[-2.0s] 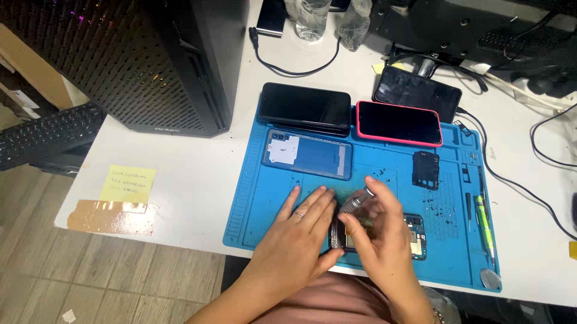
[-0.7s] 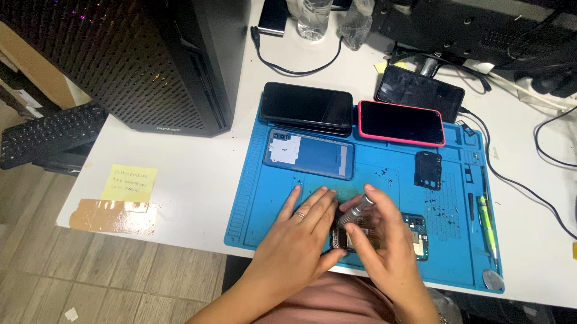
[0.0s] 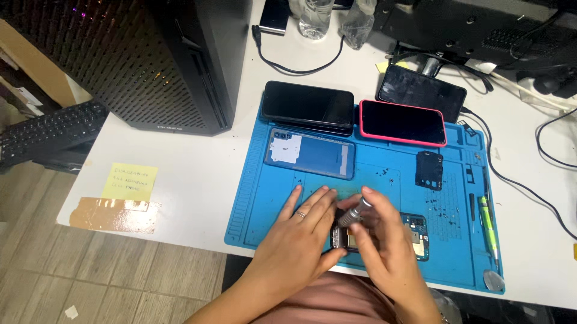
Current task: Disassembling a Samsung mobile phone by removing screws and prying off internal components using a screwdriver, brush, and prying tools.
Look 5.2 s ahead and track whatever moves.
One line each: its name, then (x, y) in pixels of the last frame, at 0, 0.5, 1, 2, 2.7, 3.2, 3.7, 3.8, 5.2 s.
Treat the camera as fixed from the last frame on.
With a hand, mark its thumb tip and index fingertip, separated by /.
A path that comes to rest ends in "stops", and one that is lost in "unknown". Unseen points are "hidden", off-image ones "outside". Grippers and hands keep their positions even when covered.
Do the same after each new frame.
silver precision screwdriver: (352, 215) (354, 214) (357, 212) (366, 236) (369, 232) (370, 233) (372, 234) (372, 234) (355, 234)
right hand: (355, 227)/(360, 189) (350, 227)/(366, 187) (352, 228)/(375, 186) (369, 249)/(384, 217) (362, 246)/(386, 210) (363, 246)/(390, 211) (362, 248)/(391, 213) (362, 247)/(392, 213) (352, 249)/(369, 211)

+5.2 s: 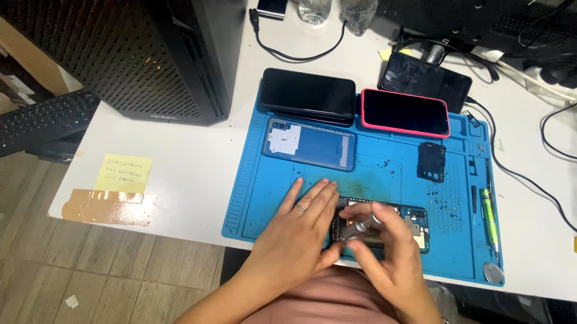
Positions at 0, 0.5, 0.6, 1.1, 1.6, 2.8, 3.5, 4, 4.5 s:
silver precision screwdriver: (356, 228) (356, 229) (358, 226) (356, 229) (356, 229) (358, 226) (359, 225) (379, 203) (372, 203)
right hand: (352, 243)/(372, 205) (357, 241)/(372, 207) (358, 237)/(373, 202) (369, 233)/(371, 206) (366, 235)/(371, 207) (358, 242)/(372, 203) (353, 239)/(374, 202) (371, 216)/(407, 182) (371, 217)/(392, 181)

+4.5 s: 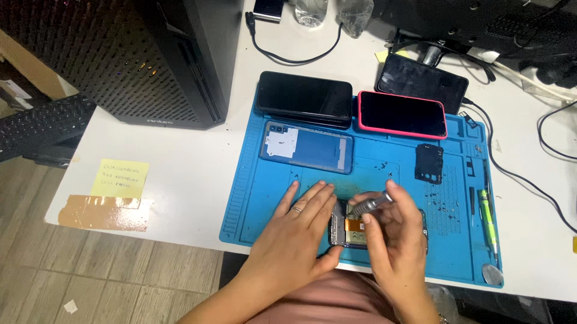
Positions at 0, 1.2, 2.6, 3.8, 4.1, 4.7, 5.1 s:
silver precision screwdriver: (369, 205) (369, 200) (370, 202) (354, 186) (358, 183) (375, 183) (366, 187)
right hand: (367, 220)/(388, 184) (367, 214)/(387, 173) (362, 216)/(387, 178) (357, 198)/(371, 160) (363, 196)/(378, 157) (369, 196)/(397, 163) (372, 199)/(383, 163)

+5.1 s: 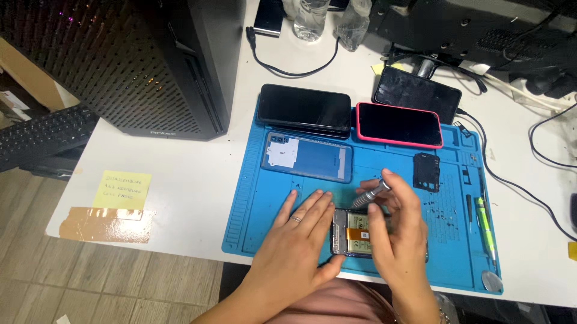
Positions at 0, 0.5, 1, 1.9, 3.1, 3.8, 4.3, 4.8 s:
silver precision screwdriver: (367, 196) (367, 193) (398, 197) (478, 208) stops
green precision screwdriver: (485, 228) (485, 228) (485, 228) (485, 228) (367, 189) (369, 188) (365, 187) (358, 187)
right hand: (372, 208)/(383, 173) (381, 207)/(383, 171) (391, 209)/(419, 180) (487, 237)/(500, 224) (359, 201)/(386, 159) (361, 200)/(389, 161) (357, 200)/(386, 161) (347, 202)/(368, 165)

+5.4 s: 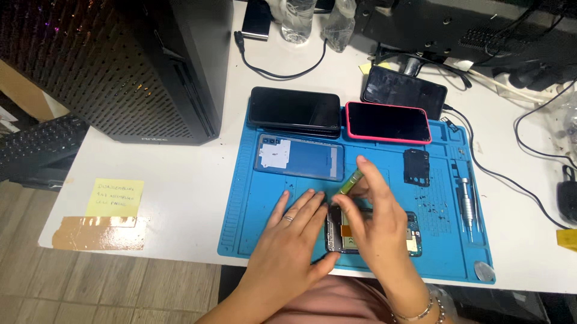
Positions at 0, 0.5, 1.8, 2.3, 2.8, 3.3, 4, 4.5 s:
green precision screwdriver: (350, 184) (350, 185) (464, 187) (479, 206) (473, 203) stops
small black prying tool: hidden hidden hidden hidden hidden hidden (387, 207) (348, 197)
right hand: (336, 198)/(361, 160) (339, 199)/(361, 164) (454, 206)/(486, 181) (482, 222)/(491, 221) (480, 213)/(482, 200) (467, 221)/(456, 189) (388, 213)/(387, 204) (349, 198)/(351, 192)

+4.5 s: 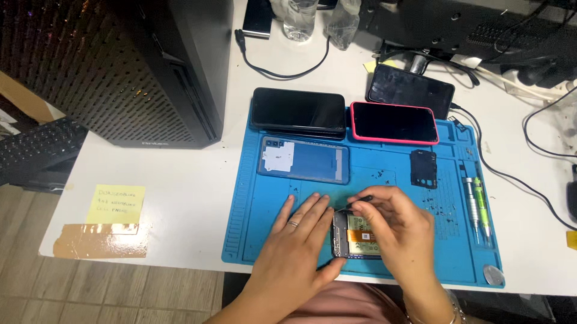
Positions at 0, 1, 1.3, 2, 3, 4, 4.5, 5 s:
small black prying tool: (357, 203) (351, 201) (350, 201) (350, 199) (350, 196) (361, 195) (420, 207) (360, 202)
left hand: (344, 260)/(333, 209) (347, 259)/(333, 211) (347, 260)/(333, 210) (347, 258)/(333, 211) (346, 260)/(334, 209) (347, 260)/(335, 211) (346, 261)/(340, 216) (348, 263)/(344, 223)
right hand: (358, 205)/(359, 198) (355, 203)/(353, 195) (355, 204)/(352, 193) (355, 203)/(345, 185) (346, 203)/(351, 183) (361, 200)/(353, 175) (410, 210)/(421, 203) (359, 208)/(362, 187)

